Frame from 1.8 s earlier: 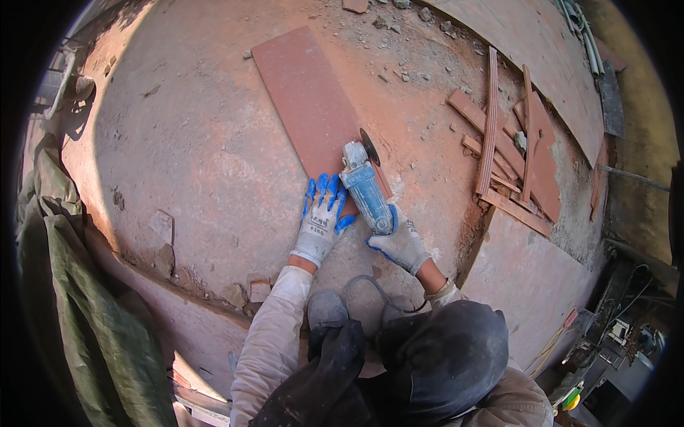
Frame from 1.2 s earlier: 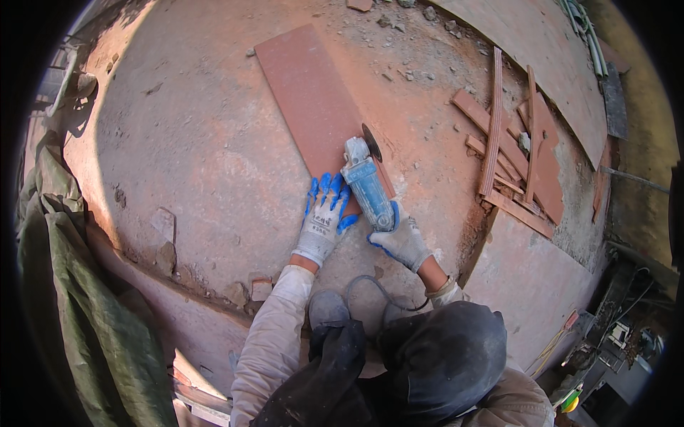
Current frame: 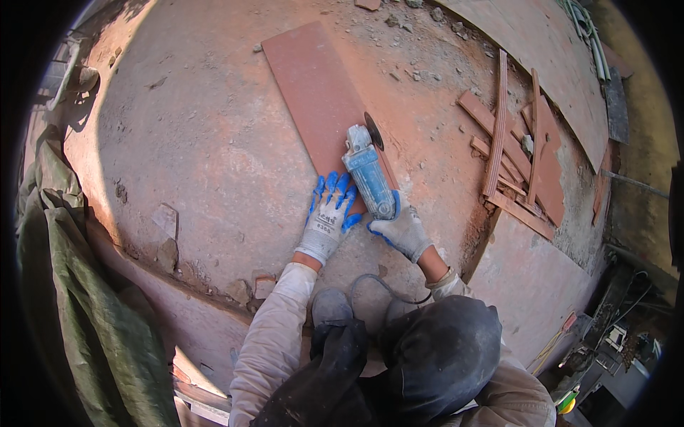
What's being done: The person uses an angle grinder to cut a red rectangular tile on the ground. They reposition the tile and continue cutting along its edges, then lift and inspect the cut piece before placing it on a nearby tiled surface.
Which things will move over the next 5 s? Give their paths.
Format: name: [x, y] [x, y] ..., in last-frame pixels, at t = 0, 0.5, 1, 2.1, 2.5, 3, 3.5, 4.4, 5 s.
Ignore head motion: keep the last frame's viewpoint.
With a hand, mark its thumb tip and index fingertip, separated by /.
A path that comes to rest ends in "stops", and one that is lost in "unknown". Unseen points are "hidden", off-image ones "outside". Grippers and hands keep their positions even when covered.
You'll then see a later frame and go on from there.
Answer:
blue angle grinder: [369, 173] [366, 167] [363, 163] [358, 151] [356, 148] [355, 145] [353, 141] [351, 137] [344, 133]
right hand: [372, 223]/[384, 200] [369, 218]/[383, 196] [367, 214]/[381, 191] [363, 202]/[377, 182] [361, 199]/[375, 180] [360, 195]/[374, 176] [359, 190]/[374, 170] [357, 186]/[374, 165] [349, 181]/[361, 161]

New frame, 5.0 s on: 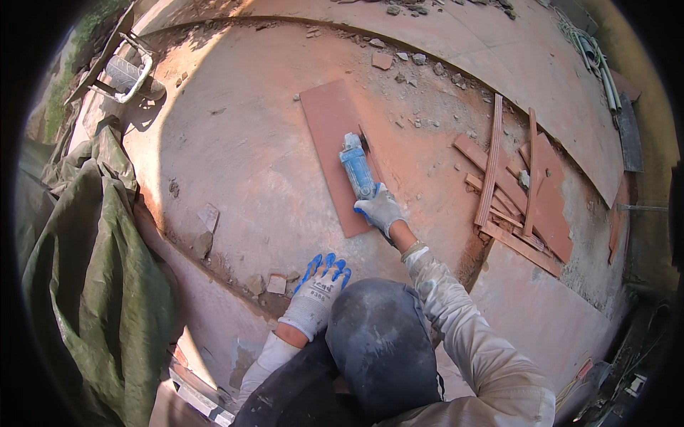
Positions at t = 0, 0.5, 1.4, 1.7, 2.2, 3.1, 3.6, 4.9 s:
blue angle grinder: [357, 169] [362, 174] [374, 186] [372, 185] [372, 183] [370, 180] [367, 175] [364, 164]
left hand: [351, 295]/[348, 270] [294, 199]/[294, 171] [321, 173]/[330, 146] [318, 173]/[328, 148] [316, 170]/[328, 148] stops
right hand: [358, 206]/[371, 193] [362, 212]/[376, 203] [366, 223]/[380, 211] [364, 221]/[378, 208] [364, 219]/[377, 206] [363, 217]/[377, 203] [362, 211]/[374, 197] [359, 200]/[372, 188]

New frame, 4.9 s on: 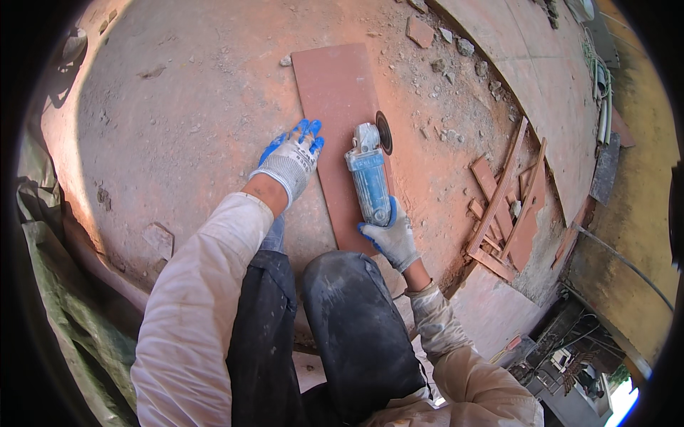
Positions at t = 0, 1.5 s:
blue angle grinder: [369, 174] [363, 157]
right hand: [361, 226]/[374, 206] [356, 209]/[370, 191]

